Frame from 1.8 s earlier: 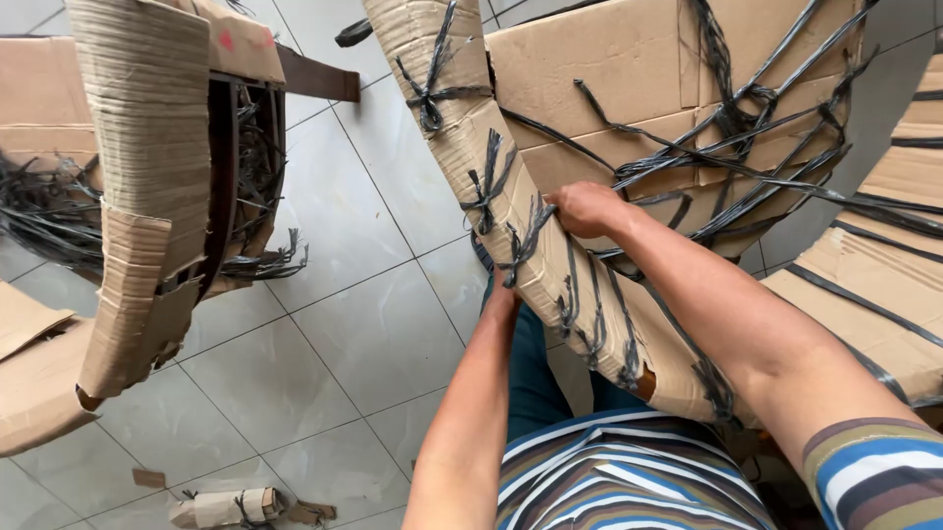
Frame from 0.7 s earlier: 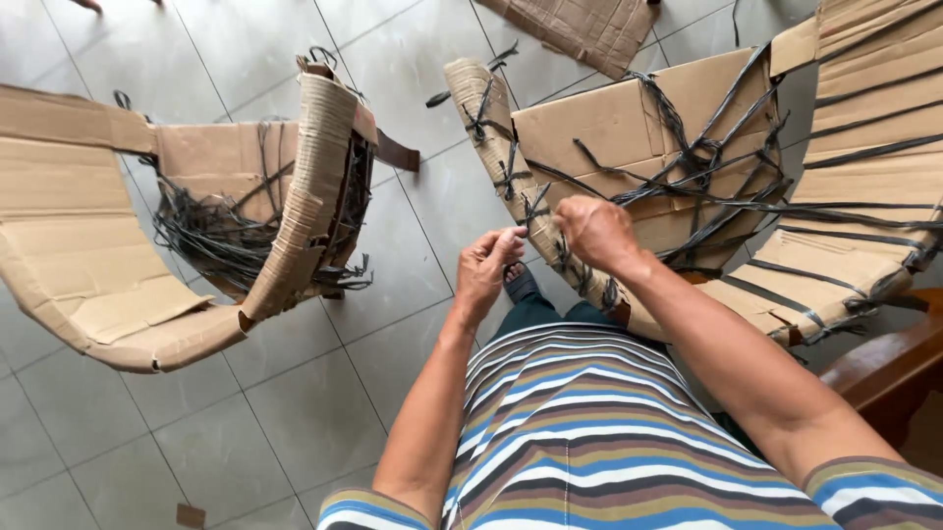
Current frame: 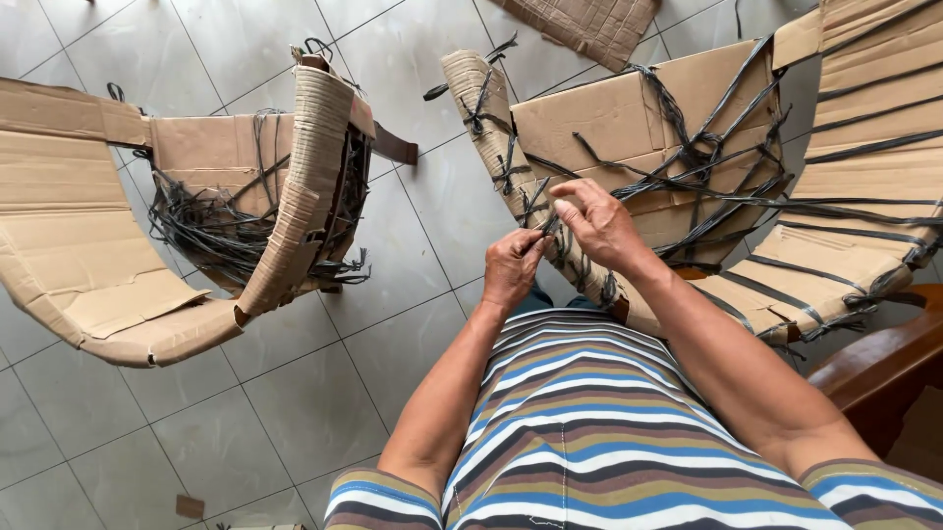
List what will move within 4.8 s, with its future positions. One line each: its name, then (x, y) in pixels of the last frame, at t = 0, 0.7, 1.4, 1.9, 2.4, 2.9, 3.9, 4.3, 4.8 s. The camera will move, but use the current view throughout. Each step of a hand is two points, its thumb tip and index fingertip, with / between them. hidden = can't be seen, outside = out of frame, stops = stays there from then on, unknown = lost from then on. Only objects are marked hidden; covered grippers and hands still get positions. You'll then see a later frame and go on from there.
left hand: (549, 237)/(550, 234) (533, 224)/(535, 233) (534, 225)/(537, 232) (520, 215)/(526, 226) (521, 229)/(517, 211) (549, 243)/(537, 250) (512, 248)/(509, 259) (517, 246)/(495, 231) (549, 250)/(519, 245)
right hand: (556, 207)/(552, 197) (546, 227)/(554, 235) (543, 240)/(535, 221) (533, 238)/(537, 238) (544, 243)/(548, 250) (544, 236)/(546, 248) (559, 225)/(567, 231) stops

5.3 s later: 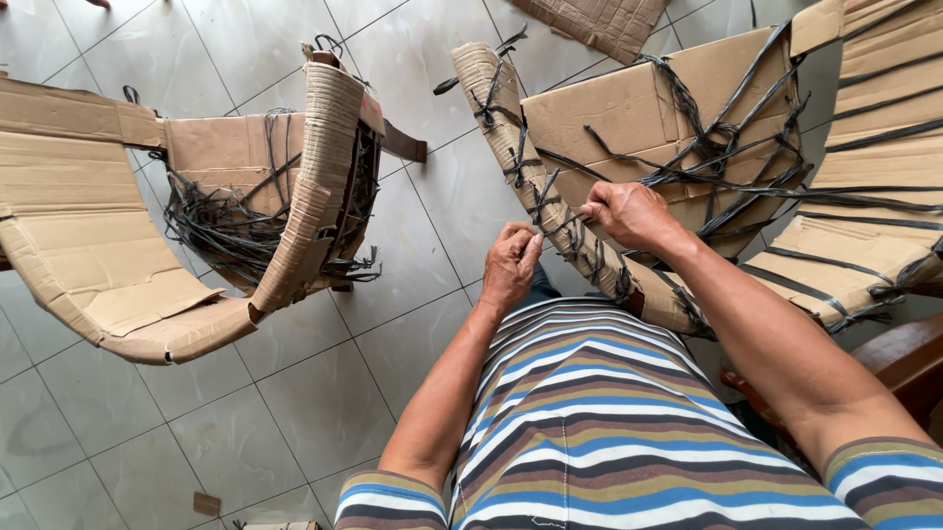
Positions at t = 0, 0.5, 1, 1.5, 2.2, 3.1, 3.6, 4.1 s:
left hand: (539, 234)/(537, 251) (562, 226)/(562, 220) (561, 230)/(563, 218) (560, 233)/(566, 229) (547, 214)/(548, 212) (545, 231)/(536, 208) (545, 231)/(548, 225) (540, 237)/(539, 240)
right hand: (584, 208)/(593, 213) (576, 217)/(585, 219) (564, 220)/(576, 224) (556, 214)/(547, 213) (551, 228)/(553, 223) (557, 221)/(560, 222) (554, 224)/(557, 230) (562, 221)/(565, 221)

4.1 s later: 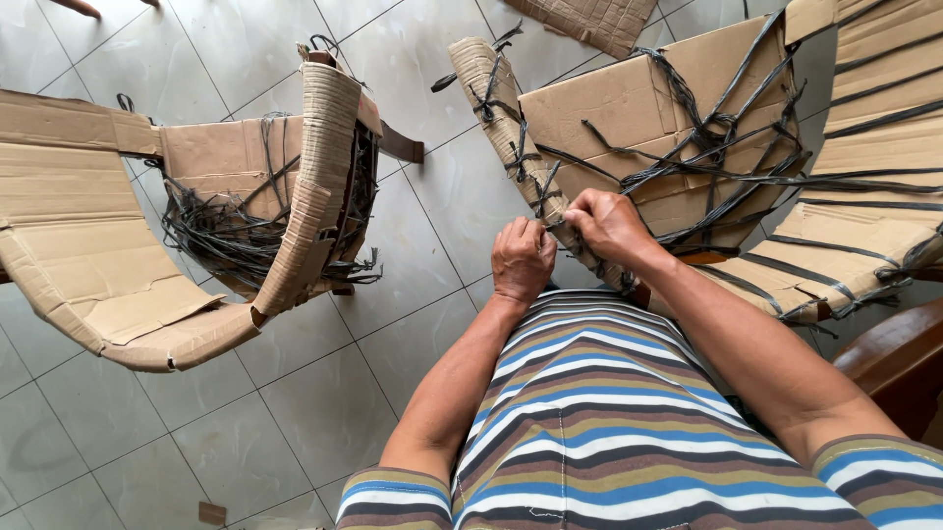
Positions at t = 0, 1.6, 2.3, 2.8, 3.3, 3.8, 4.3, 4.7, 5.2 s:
long black plastic twine: (719, 172) (842, 167) (911, 193) outside (937, 283) (898, 357) (847, 435) (855, 463) outside
right hand: (564, 217)/(566, 218) (779, 240)/(767, 239) (912, 230)/(893, 236) outside outside (856, 347)/(831, 308) (841, 399)/(834, 399) (848, 422)/(843, 426) outside

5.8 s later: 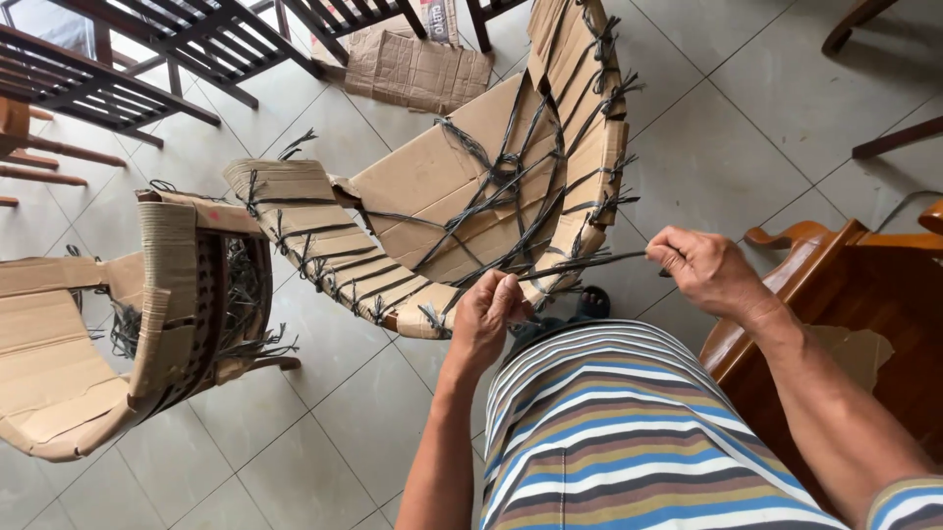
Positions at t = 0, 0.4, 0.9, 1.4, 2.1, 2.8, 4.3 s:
long black plastic twine: (586, 264) (524, 285) (539, 284) (702, 265) (564, 210) (574, 185) (640, 139)
left hand: (521, 280)/(528, 303) (520, 274)/(528, 302) (479, 282)/(491, 295) (428, 289)/(436, 290) (547, 180)/(554, 193) (563, 182)/(572, 182) (637, 148)/(641, 144)
right hand: (652, 252)/(652, 253) (519, 293)/(510, 287) (594, 277)/(590, 285) (782, 192)/(775, 191) (648, 190)/(646, 188) (645, 214)/(640, 213) (644, 95)/(642, 86)

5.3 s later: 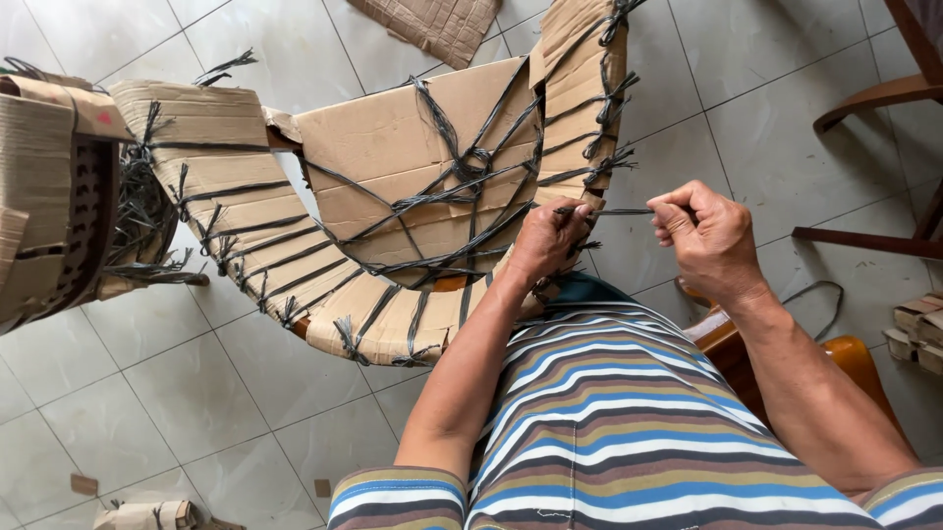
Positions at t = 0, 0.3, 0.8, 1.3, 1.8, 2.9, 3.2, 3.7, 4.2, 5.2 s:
long black plastic twine: (619, 212) (635, 206) (575, 207) (580, 202) (576, 212) (622, 229) (632, 223) (589, 195) (580, 191) (577, 191)
left hand: (591, 209)/(594, 208) (589, 207)/(587, 208) (583, 206)/(575, 224) (586, 184)/(575, 208) (571, 176)/(567, 165) (576, 206)/(574, 224) (585, 204)/(591, 215) (593, 217)/(593, 215) (593, 215)/(590, 218) (580, 201)/(576, 191)
right hand: (659, 200)/(656, 209) (688, 194)/(685, 200) (588, 224)/(585, 185) (584, 217)/(592, 203) (583, 216)/(579, 222) (671, 239)/(665, 252) (693, 225)/(684, 228) (605, 176)/(594, 153) (597, 203)/(588, 200) (584, 206)/(583, 198)

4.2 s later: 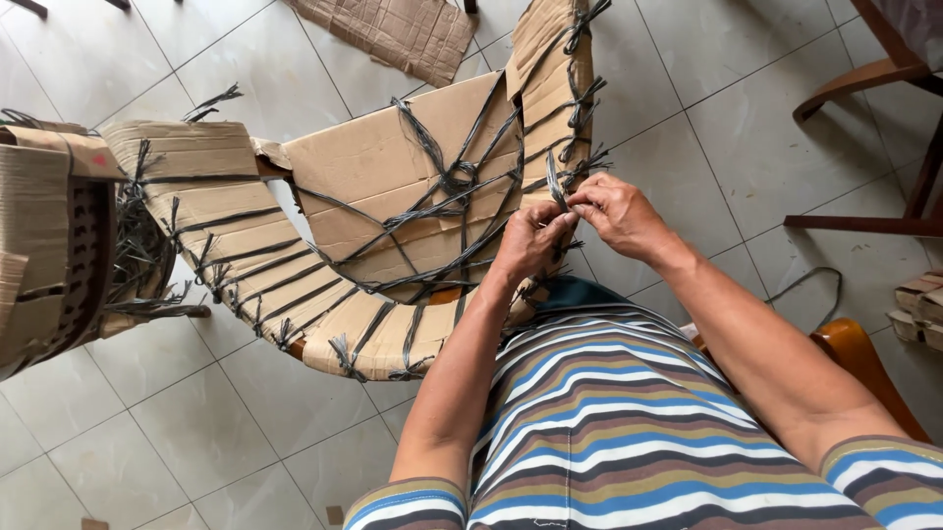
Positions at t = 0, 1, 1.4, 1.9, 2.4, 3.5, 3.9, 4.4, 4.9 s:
long black plastic twine: (560, 194) (557, 195) (555, 198) (560, 210) (562, 216) (564, 222) (529, 240) stops
left hand: (576, 217)/(573, 220) (560, 204)/(556, 194) (562, 220)/(546, 194) (562, 224)/(547, 192) (557, 219)/(553, 205) (544, 230)/(536, 232) (506, 299)/(498, 300) (533, 440)/(544, 416) (488, 493)/(497, 446)
right hand: (577, 205)/(568, 202) (565, 208)/(563, 201) (567, 206)/(561, 202) (565, 215)/(557, 208) (568, 218)/(559, 219) (594, 206)/(599, 214) (697, 298)/(693, 298) (633, 302)/(635, 305) (594, 319)/(599, 314)

